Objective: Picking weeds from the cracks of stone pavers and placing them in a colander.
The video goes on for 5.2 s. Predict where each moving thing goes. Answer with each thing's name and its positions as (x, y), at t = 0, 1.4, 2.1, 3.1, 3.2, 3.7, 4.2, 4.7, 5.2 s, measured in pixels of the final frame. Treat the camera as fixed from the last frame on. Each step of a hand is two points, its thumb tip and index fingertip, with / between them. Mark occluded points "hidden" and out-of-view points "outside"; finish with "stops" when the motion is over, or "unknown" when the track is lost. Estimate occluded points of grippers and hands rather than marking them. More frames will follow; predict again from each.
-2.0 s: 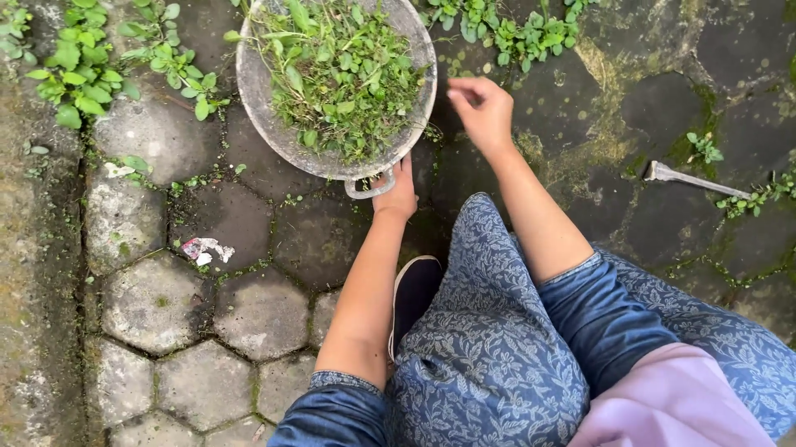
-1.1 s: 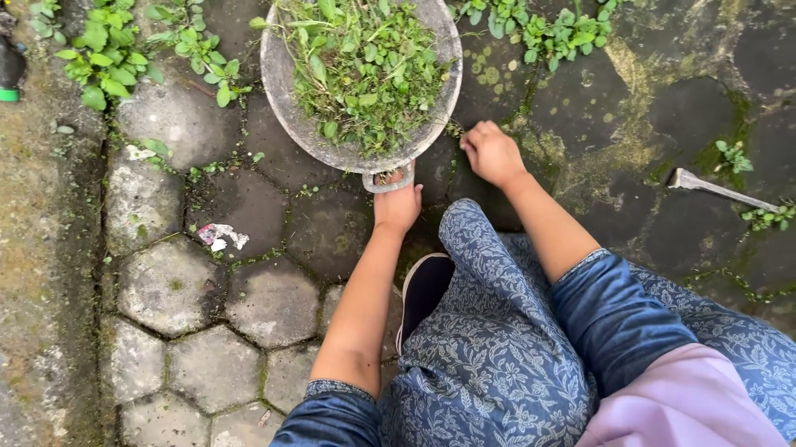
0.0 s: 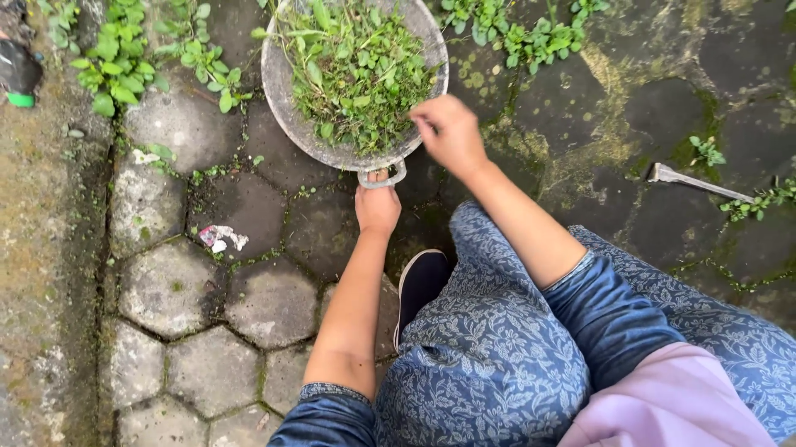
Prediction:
bunch of small green weeds: (556, 41) (556, 41) (534, 7) outside outside outside outside (542, 2) (534, 14)
left hand: (390, 187)/(385, 170) (498, 91)/(493, 44) (477, 127)/(481, 88) (478, 116)/(479, 77) (482, 115)/(483, 76) (485, 109)/(488, 72) (484, 105)/(488, 72) stops
right hand: (416, 119)/(414, 114) (600, 32)/(583, 12) (543, 39)/(535, 22) outside (546, 9)/(545, 10) (523, 29)/(517, 4) (554, 24)/(550, 7) (524, 41)/(537, 10) (540, 43)/(537, 36)

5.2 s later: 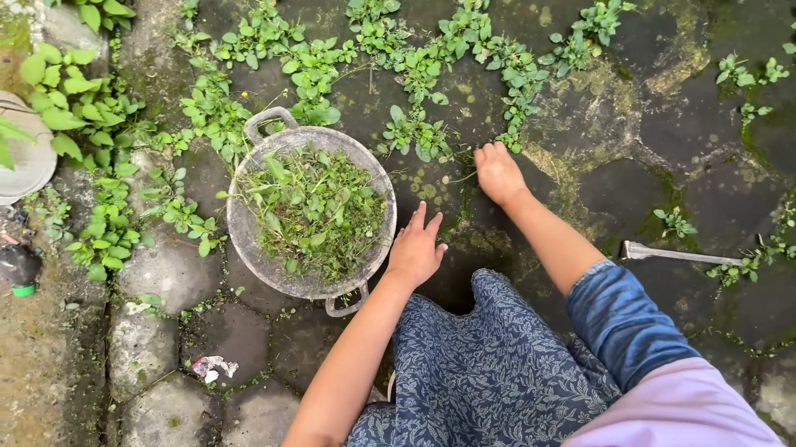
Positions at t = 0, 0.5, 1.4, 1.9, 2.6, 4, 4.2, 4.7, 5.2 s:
bunch of small green weeds: (468, 158) (428, 136) (428, 139) (435, 150) (316, 252) hidden hidden hidden hidden
small dark green weed tuft: (675, 222) (675, 222) (675, 222) (675, 222) (675, 222) (675, 222) (675, 222) (675, 222) (664, 244)
left hand: (442, 248)/(439, 214) (441, 246)/(439, 212) (440, 247)/(437, 213) (426, 246)/(420, 211) (367, 281)/(344, 248) (617, 302)/(613, 249) unknown
right hand: (485, 166)/(481, 159) (424, 152)/(431, 123) (444, 147)/(435, 137) (453, 140)/(446, 130) (330, 243)/(312, 234) (601, 231)/(602, 223) (597, 230)/(599, 223) (601, 232)/(602, 227) (639, 246)/(636, 240)

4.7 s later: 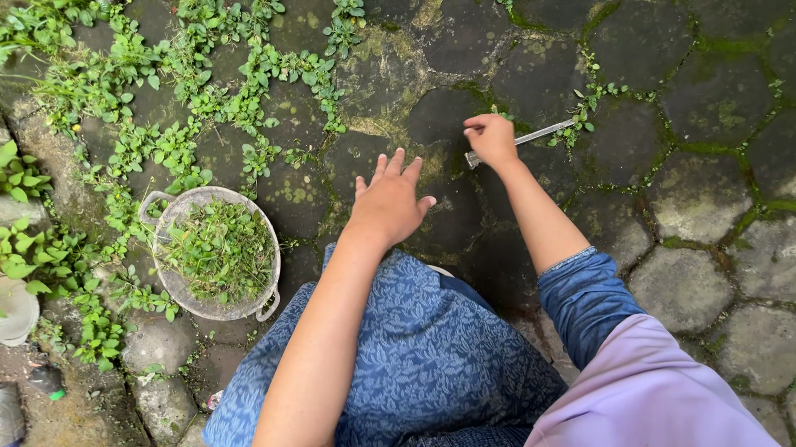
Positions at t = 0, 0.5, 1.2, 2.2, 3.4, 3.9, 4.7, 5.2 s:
small dark green weed tuft: (500, 115) (501, 122) (510, 117) (213, 231) hidden hidden hidden hidden
left hand: (429, 201)/(411, 158) (439, 200)/(419, 166) (438, 207)/(419, 175) (245, 248)/(249, 241) (195, 329)/(192, 307) (210, 343)/(202, 315) (283, 275)/(283, 256) (276, 272)/(274, 248)
right hand: (468, 130)/(467, 124) (509, 126)/(505, 121) (509, 123)/(520, 111) (260, 207)/(262, 197) (186, 217)/(179, 198) (295, 144)/(291, 129) (318, 122)/(297, 103) (339, 104)/(331, 95)

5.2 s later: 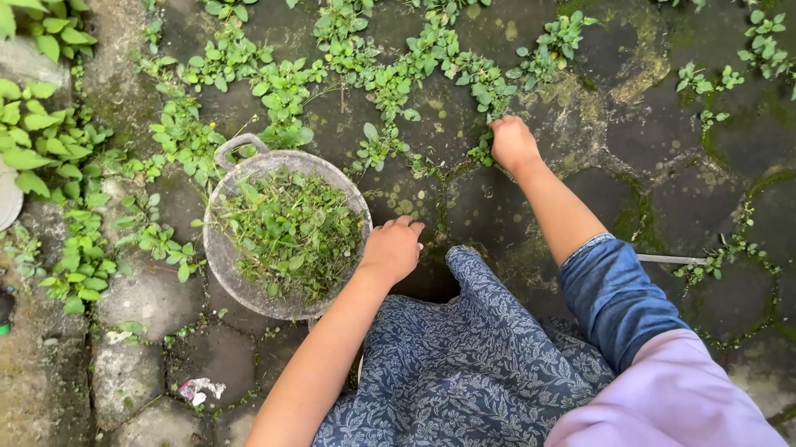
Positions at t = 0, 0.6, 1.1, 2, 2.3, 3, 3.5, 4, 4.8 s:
bunch of leafy green weeds: (485, 143) (478, 144) (488, 141) (425, 154) (427, 153) (398, 150) (415, 137) (411, 135) (347, 147)
right hand: (503, 138)/(496, 129) (467, 165)/(478, 130) (492, 156)/(485, 147) (430, 174)/(420, 155) (439, 161)/(427, 156) (410, 157)/(398, 146) (424, 134)/(417, 127) (417, 150)/(410, 127) (365, 162)/(337, 151)

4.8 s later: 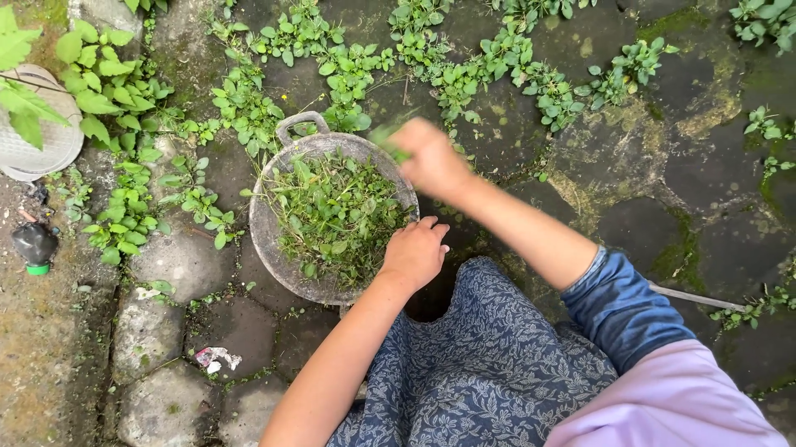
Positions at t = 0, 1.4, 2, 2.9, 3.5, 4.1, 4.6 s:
leafy green weed clump: (455, 88) (468, 92) (344, 234) hidden hidden hidden hidden
left hand: (442, 250)/(443, 229) (436, 242)/(438, 223) (439, 251)/(437, 227) (437, 239)/(438, 223) (434, 245)/(435, 229) (428, 250)/(428, 232) (338, 272)/(346, 256)
right hand: (408, 159)/(381, 144) (483, 103)/(472, 96) (372, 216)/(347, 206) (482, 112)/(478, 108) (465, 144)/(458, 133) (428, 126)/(426, 125) (363, 235)/(344, 237)

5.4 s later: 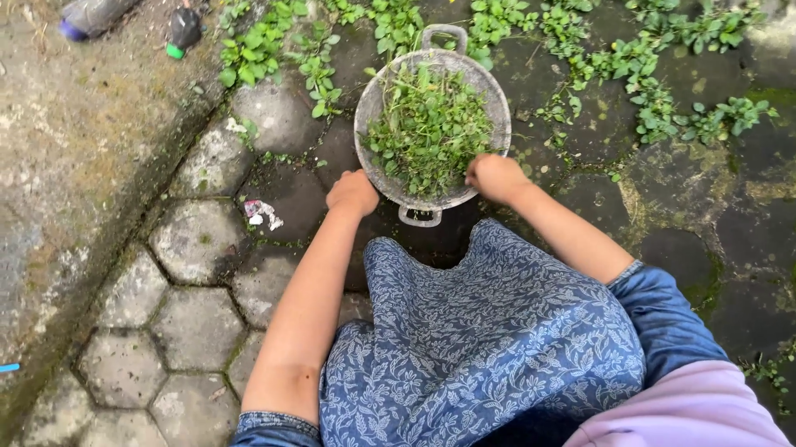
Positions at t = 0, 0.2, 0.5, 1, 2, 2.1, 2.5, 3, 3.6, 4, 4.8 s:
left hand: (368, 188)/(364, 179) (371, 192)/(370, 178) (351, 192)/(351, 175) (284, 241)/(286, 234) (267, 301)/(270, 289) (266, 300)/(267, 289) (257, 300)/(245, 286) (260, 273)/(234, 248) (281, 236)/(269, 215) (282, 233)/(272, 215) (276, 227)/(268, 209)
right hand: (467, 183)/(472, 182) (452, 153)/(454, 150) (437, 160)/(431, 150) (441, 219)/(434, 206) (359, 223)/(353, 206) (347, 222)/(342, 209) (346, 202)/(340, 198) (342, 185)/(342, 184) (349, 191)/(351, 189) (349, 182)/(349, 183) (303, 138)/(303, 137)

